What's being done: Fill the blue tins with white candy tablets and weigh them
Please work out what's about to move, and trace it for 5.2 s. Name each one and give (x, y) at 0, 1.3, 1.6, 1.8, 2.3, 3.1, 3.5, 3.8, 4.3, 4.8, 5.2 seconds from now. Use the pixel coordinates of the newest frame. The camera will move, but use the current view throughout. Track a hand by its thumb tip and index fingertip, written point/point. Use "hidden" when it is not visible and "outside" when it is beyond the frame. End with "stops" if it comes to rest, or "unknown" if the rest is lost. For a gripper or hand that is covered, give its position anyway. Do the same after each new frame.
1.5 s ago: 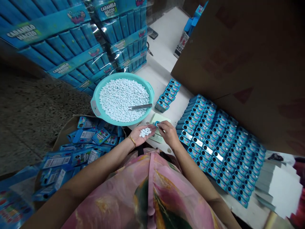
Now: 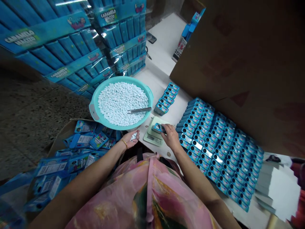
handful of white candy tablets: (133, 137) (143, 136) (140, 137) (146, 137) (135, 139) (147, 163) (140, 166) (140, 164) (147, 154) (142, 156) (144, 159)
blue candy tin: (159, 128) (161, 113) stops
blue candy tin: hidden hidden hidden hidden (179, 142) (171, 135) stops
left hand: (138, 131)/(138, 131) (148, 130)/(150, 131) (143, 131)/(145, 131) (149, 128)/(150, 129) (139, 132)/(141, 133) (152, 152)/(153, 155) (147, 155)/(147, 159) (147, 154)/(147, 157) (150, 147)/(153, 148) (145, 148)/(148, 148) (147, 152)/(151, 152)
right hand: (162, 132)/(161, 124) (151, 121)/(148, 119) (151, 125)/(148, 123) (153, 136)/(149, 133) (185, 147)/(182, 146) (153, 165)/(150, 161) (146, 166)/(143, 164) (145, 164)/(142, 162) (164, 146)/(160, 142) (181, 142)/(178, 139) (167, 157)/(164, 154)

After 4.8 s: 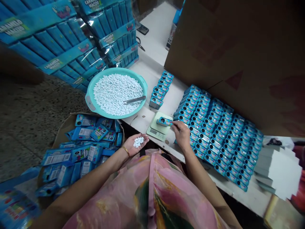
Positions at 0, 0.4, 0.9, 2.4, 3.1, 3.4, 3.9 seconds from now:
handful of white candy tablets: (138, 142) (140, 145) (137, 145) (134, 142) (140, 144) (141, 148) (141, 133)
blue candy tin: (165, 122) (165, 122) (163, 121) (153, 107) stops
left hand: (141, 135)/(144, 135) (143, 138)/(147, 138) (140, 138)/(143, 139) (137, 135)/(139, 135) (143, 137)/(146, 137) (146, 139)/(147, 141) (143, 128)/(146, 128)
right hand: (173, 125)/(171, 123) (161, 140)/(158, 138) (166, 124)/(165, 117) (165, 127)/(163, 123) (150, 145)/(148, 139) (146, 148)/(143, 145) (167, 127)/(169, 120)

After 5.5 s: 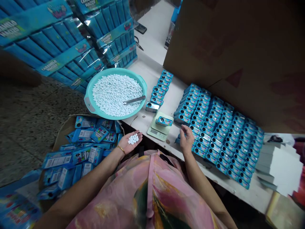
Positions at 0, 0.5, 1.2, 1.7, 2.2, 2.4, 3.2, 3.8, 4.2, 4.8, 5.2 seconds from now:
handful of white candy tablets: (133, 139) (134, 140) (149, 132) (148, 127) (131, 140) (130, 142) (140, 144) (134, 145) (138, 145) (142, 130) (144, 129)
blue candy tin: (164, 122) (164, 122) (164, 122) (164, 122) (164, 122) (164, 122) (164, 122) (164, 122) (164, 122) (155, 126) (160, 124)
left hand: (134, 133)/(138, 131) (136, 135)/(140, 132) (151, 126)/(155, 124) (148, 123)/(151, 120) (132, 135)/(135, 132) (131, 137)/(134, 134) (142, 138)/(144, 138) (136, 139)/(139, 137) (140, 139)/(143, 138) (144, 125)/(147, 124) (145, 124)/(148, 122)
right hand: (182, 130)/(182, 125) (172, 129)/(171, 123) (157, 131)/(153, 129) (169, 121)/(166, 118) (158, 147)/(153, 144) (159, 142)/(157, 140) (167, 129)/(170, 120) (156, 137)/(154, 131) (165, 130)/(163, 127) (159, 131)/(155, 123) (162, 129)/(160, 121)

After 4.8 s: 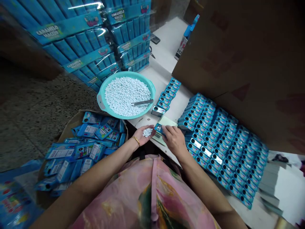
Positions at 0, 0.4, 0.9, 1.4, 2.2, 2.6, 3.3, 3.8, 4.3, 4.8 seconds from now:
handful of white candy tablets: (147, 132) (149, 131) (137, 137) (133, 136) (139, 132) (142, 130) (149, 137) (147, 150) (148, 149) (148, 144)
blue candy tin: (161, 129) (165, 128) (168, 127) (168, 127) (156, 114) stops
blue candy tin: hidden hidden (186, 126) (186, 126) (186, 126) (186, 126) (172, 129) stops
left hand: (149, 127)/(152, 126) (150, 126)/(153, 125) (138, 132)/(141, 130) (136, 130)/(137, 130) (157, 120)/(158, 121) (146, 123)/(148, 122) (152, 131)/(155, 130) (152, 143)/(154, 145) (154, 144)/(155, 145) (150, 138)/(153, 138)
right hand: (163, 134)/(161, 126) (167, 133)/(166, 125) (178, 131)/(181, 123) (175, 132)/(178, 124) (158, 119)/(158, 111) (182, 125)/(182, 123) (172, 133)/(170, 128) (152, 152)/(150, 149) (152, 154)/(151, 151) (174, 133)/(176, 123)

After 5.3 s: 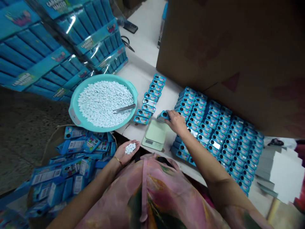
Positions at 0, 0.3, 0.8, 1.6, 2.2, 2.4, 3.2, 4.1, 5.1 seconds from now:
handful of white candy tablets: (130, 148) (127, 147) (127, 148) (126, 156) (137, 161) (139, 160) (138, 153) (138, 158) (136, 166)
blue candy tin: (164, 116) (171, 87) stops
blue candy tin: hidden (176, 120) (176, 120) (160, 134) stops
left hand: (131, 142)/(134, 141) (128, 141)/(130, 139) (128, 142)/(131, 139) (127, 149)/(131, 146) (142, 151)/(145, 152) (144, 151)/(144, 154) (141, 146)/(146, 143) (141, 152)/(147, 150) (143, 155)/(143, 157)
right hand: (166, 120)/(166, 112) (172, 88)/(173, 82) (178, 121)/(178, 118) (164, 138)/(162, 131) (142, 162)/(138, 156) (145, 161)/(141, 158) (161, 140)/(156, 137) (158, 144)/(154, 140) (140, 166)/(138, 163)

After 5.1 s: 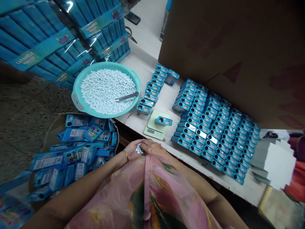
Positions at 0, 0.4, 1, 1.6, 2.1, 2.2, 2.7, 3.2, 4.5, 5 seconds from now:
handful of white candy tablets: (139, 149) (144, 139) (128, 142) (134, 140) (139, 138) (142, 144) (143, 147) (140, 145) (132, 139) (134, 141)
blue candy tin: hidden hidden hidden hidden hidden hidden (180, 107) (180, 107) (179, 109) (162, 124)
left hand: (145, 140)/(145, 142) (147, 132)/(151, 131) (132, 136)/(133, 135) unknown
right hand: (143, 151)/(141, 148) (154, 133)/(150, 132) (164, 136)/(159, 133) (152, 146)/(149, 145) (153, 146)/(150, 142) (148, 146)/(146, 140) (147, 149)/(145, 148) (168, 128)/(172, 119) (181, 110)/(178, 109) (149, 138)/(145, 133)

